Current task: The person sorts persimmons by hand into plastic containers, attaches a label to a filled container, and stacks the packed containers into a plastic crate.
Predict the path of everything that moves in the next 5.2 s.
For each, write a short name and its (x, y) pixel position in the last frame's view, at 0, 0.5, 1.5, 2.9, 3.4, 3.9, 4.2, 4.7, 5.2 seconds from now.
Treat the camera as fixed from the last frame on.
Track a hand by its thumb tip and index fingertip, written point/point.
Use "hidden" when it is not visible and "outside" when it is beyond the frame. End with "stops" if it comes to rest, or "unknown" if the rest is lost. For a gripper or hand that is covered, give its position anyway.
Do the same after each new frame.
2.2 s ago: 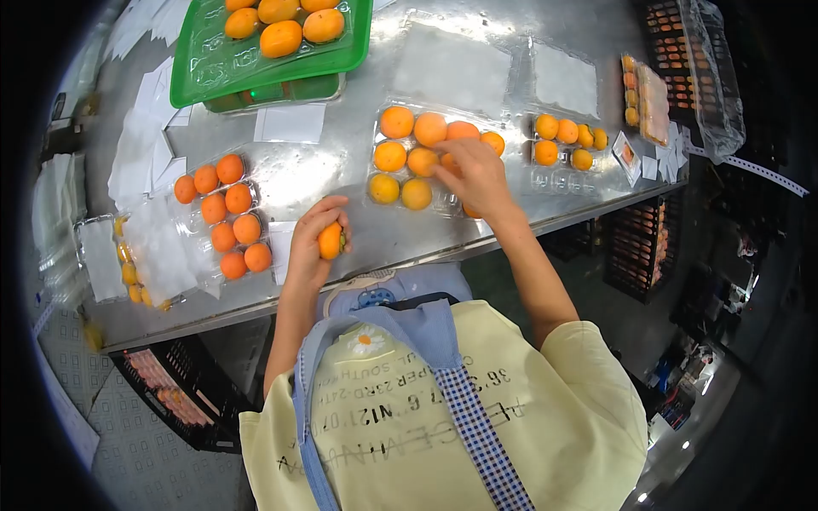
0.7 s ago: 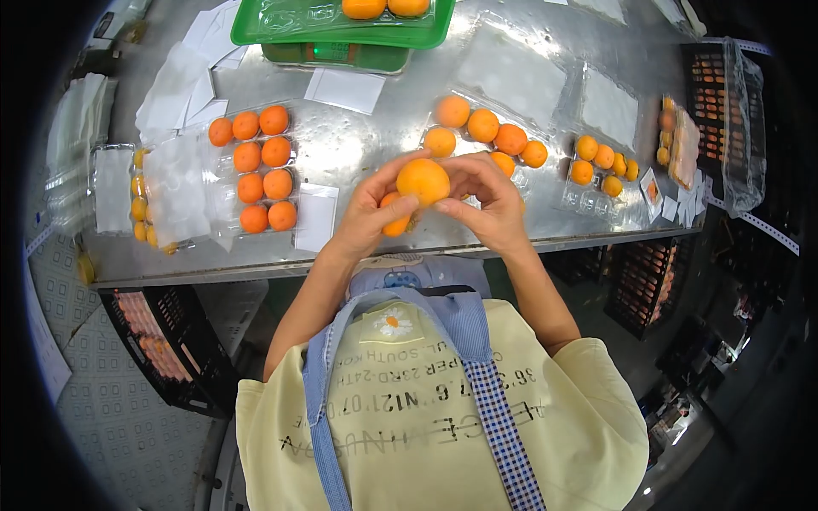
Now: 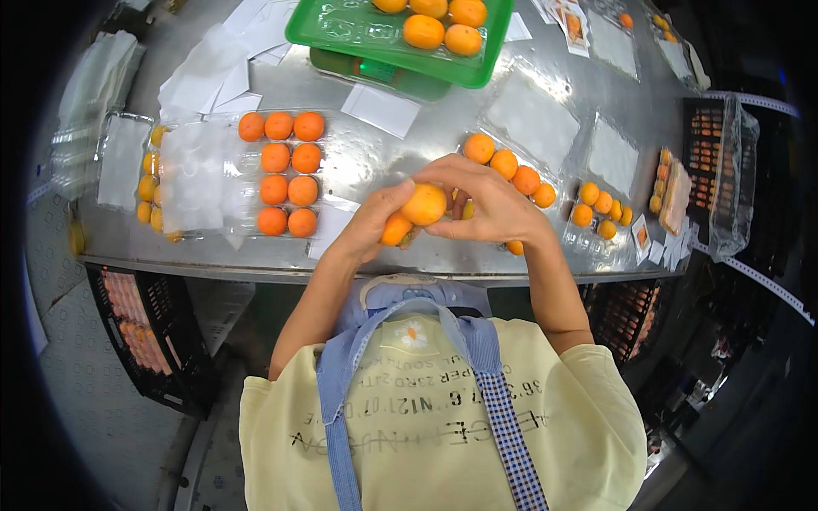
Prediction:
orange persimmon: (396, 229) (354, 186) (342, 155) (344, 148) (385, 24) stops
large orange persimmon: (424, 203) (367, 147) (338, 23) stops
clear plastic clamshell container: (498, 198) (498, 198) (498, 198) (498, 198) (498, 198) (498, 198) (498, 198) (496, 190) (486, 209)
left hand: (405, 182)/(429, 202) (368, 158)/(352, 136) (326, 151)/(327, 129) (338, 151)/(330, 122) (338, 157)/(344, 140) (348, 165)/(353, 153) (345, 173)/(352, 162) (438, 189)/(438, 180) (429, 231)/(427, 230)
right hand: (436, 230)/(420, 179) (372, 172)/(367, 123) (334, 33)/(341, 3) (344, 171)/(333, 126) (379, 36)/(388, 2) (382, 38)/(382, 8) (464, 54)/(473, 28) (516, 181)/(520, 169) (515, 200)/(522, 184)

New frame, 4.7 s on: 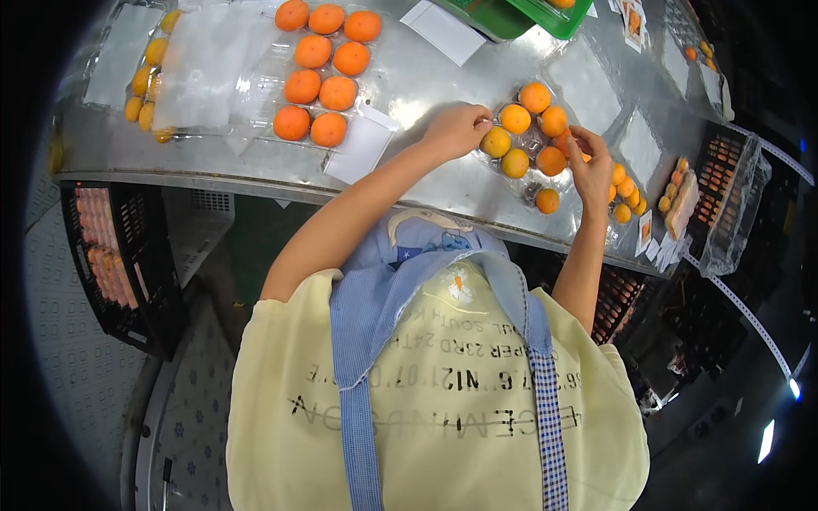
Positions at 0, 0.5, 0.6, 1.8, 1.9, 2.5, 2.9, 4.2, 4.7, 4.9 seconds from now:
yellow-orange persimmon: (514, 119) (514, 119) (514, 119) (468, 163) (462, 166) (447, 180) (432, 172) (457, 175) (488, 186) (502, 184)
orange persimmon: (574, 160) (574, 160) (574, 160) (574, 160) (574, 160) (574, 160) (574, 160) (574, 167) (594, 187) (560, 187)
clear plastic clamshell container: (537, 144) (528, 163) (524, 163) stops
left hand: (488, 126)/(487, 118) (466, 167)/(463, 167) (463, 167)/(460, 166) (486, 143)/(492, 151) (479, 140)/(484, 158) (480, 157)/(486, 159) (462, 141)/(467, 151) (480, 151)/(488, 154) (527, 178)/(528, 164) (545, 207)/(550, 160)
right hand: (570, 139)/(574, 129) (563, 157)/(573, 144) (559, 158)/(572, 143) (546, 169)/(556, 149) (572, 169)/(578, 159) (549, 185)/(564, 169) (550, 159)/(561, 146) (562, 178)/(580, 155) (594, 202)/(586, 167) (575, 182)/(545, 173)

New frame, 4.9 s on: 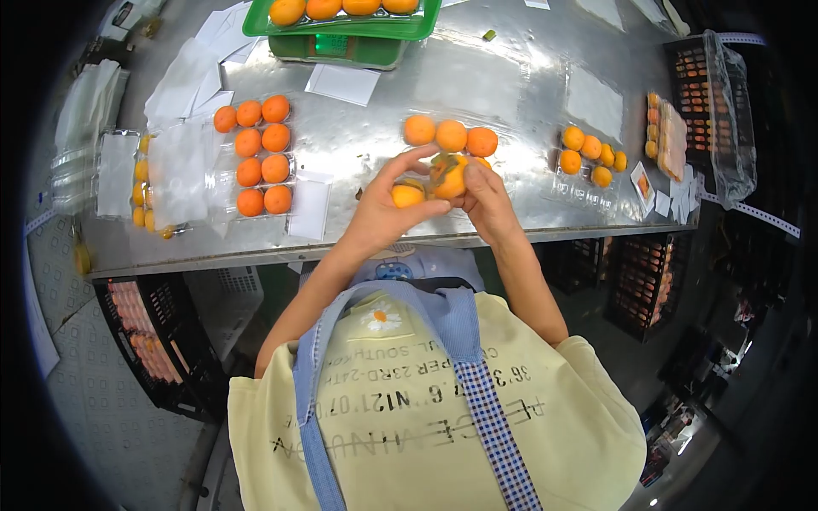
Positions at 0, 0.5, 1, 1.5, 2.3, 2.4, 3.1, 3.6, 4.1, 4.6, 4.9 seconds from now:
yellow-orange persimmon: (408, 195) (363, 202) (341, 157) (324, 127) (309, 115) (301, 108) (281, 78) (257, 98) (269, 97) (498, 160) (578, 193)
orange persimmon: (447, 175) (381, 167) (368, 115) (327, 59) outside stops
left hand: (441, 200)/(434, 153) (345, 152)/(395, 158) (310, 132)/(354, 120) (319, 127)/(332, 108) (304, 118)/(313, 97) (286, 110)/(303, 92) (207, 125)/(251, 85) (251, 112)/(258, 102) (247, 115)/(265, 107) (369, 165)/(372, 160) (396, 175)/(395, 165)
right hand: (469, 163)/(445, 168) (416, 174)/(422, 145) (361, 138)/(363, 99) (311, 80)/(319, 38) outside outside (283, 99)/(279, 61) (266, 112)/(241, 82) (273, 116)/(258, 79) (512, 160)/(493, 153) (593, 197)/(578, 189)

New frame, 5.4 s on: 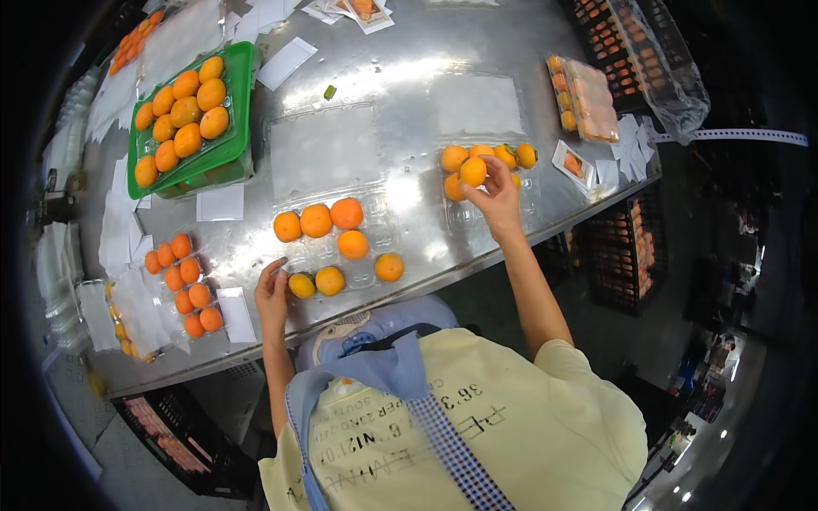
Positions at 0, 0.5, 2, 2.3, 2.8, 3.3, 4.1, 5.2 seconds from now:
yellow-orange persimmon: (473, 171) (649, 66) hidden hidden hidden hidden hidden hidden
dull orange persimmon: (389, 267) (389, 267) (422, 242) (339, 266) (275, 302) (163, 206) (142, 145) (145, 144)
clear plastic clamshell container: (337, 248) (350, 242) (385, 221) stops
left hand: (282, 271)/(282, 260) (295, 265)/(294, 253) (371, 268)/(360, 238) (300, 269)/(339, 254) (247, 303)/(266, 287) (182, 295)/(190, 277) (199, 287)/(204, 276) (201, 308)/(206, 297)
right hand: (463, 188)/(480, 157) (643, 72)/(632, 66) (419, 262)/(428, 229) (373, 285)/(373, 250) (269, 333)/(247, 300) (155, 236)/(145, 194) (132, 161)/(135, 138) (189, 120)/(195, 106)

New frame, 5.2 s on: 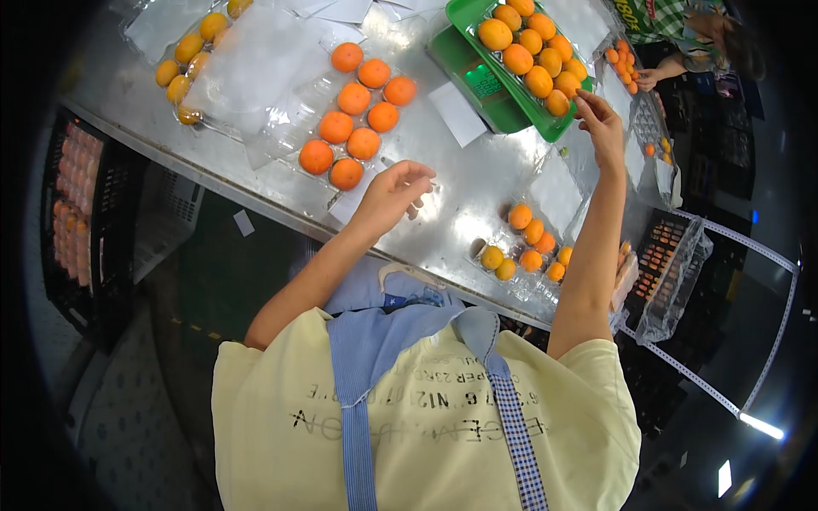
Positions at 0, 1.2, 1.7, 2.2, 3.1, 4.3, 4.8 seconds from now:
orange persimmon: (541, 26) (541, 26) (541, 26) (539, 27) (583, 184) (526, 253) (520, 250)
left hand: (428, 182)/(432, 178) (454, 150)/(463, 160) (443, 159)/(445, 187) (443, 154)/(450, 161) (430, 179)/(437, 179) (463, 241)/(464, 242) (480, 241)/(478, 235)
right hand: (579, 100)/(577, 92) (612, 181)/(608, 172) (583, 96)/(590, 95) (541, 30)/(550, 19) (601, 174)/(595, 167) (526, 265)/(545, 249) (547, 286)/(555, 279)

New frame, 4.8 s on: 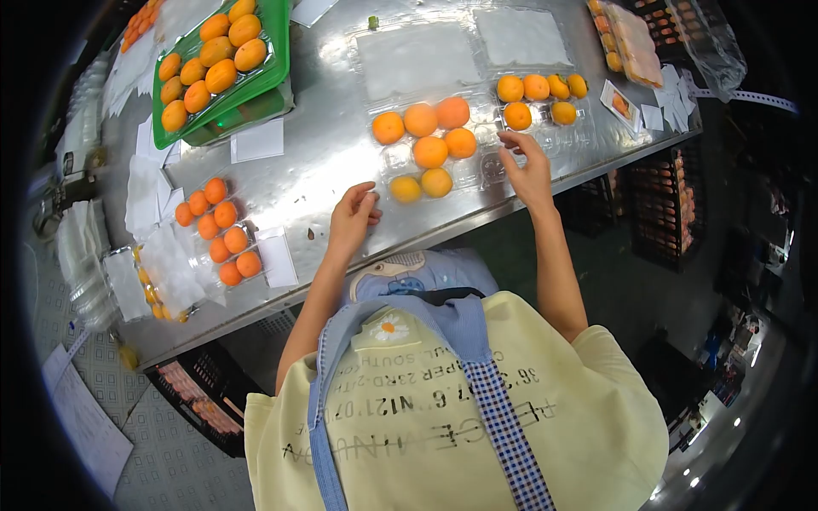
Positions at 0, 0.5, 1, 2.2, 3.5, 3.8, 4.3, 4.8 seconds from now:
greenish-yellow persimmon: (405, 189) (409, 188) (319, 229) hidden (165, 328) (165, 328) (165, 328) hidden
greenish-yellow persimmon: (436, 181) (434, 183) (437, 185) (118, 280) (172, 327) (166, 312) (164, 290) (172, 296)
clear plastic clamshell container with deep-orange persimmons: (213, 239) (213, 239) (213, 239) (213, 239) (191, 265) (198, 261) stops
left hand: (372, 195)/(375, 186) (420, 195)/(410, 171) (294, 222)/(312, 214) (150, 333)/(150, 322) (153, 331)/(153, 315) (154, 328)/(152, 305) (159, 302)/(150, 295) (168, 307)/(158, 302)
right hand: (501, 151)/(502, 135) (443, 203)/(436, 174) (444, 201)/(430, 171) (119, 305)/(106, 286) (129, 315)/(128, 299) (138, 314)/(133, 306) (134, 308)/(133, 307) (133, 308)/(133, 308)

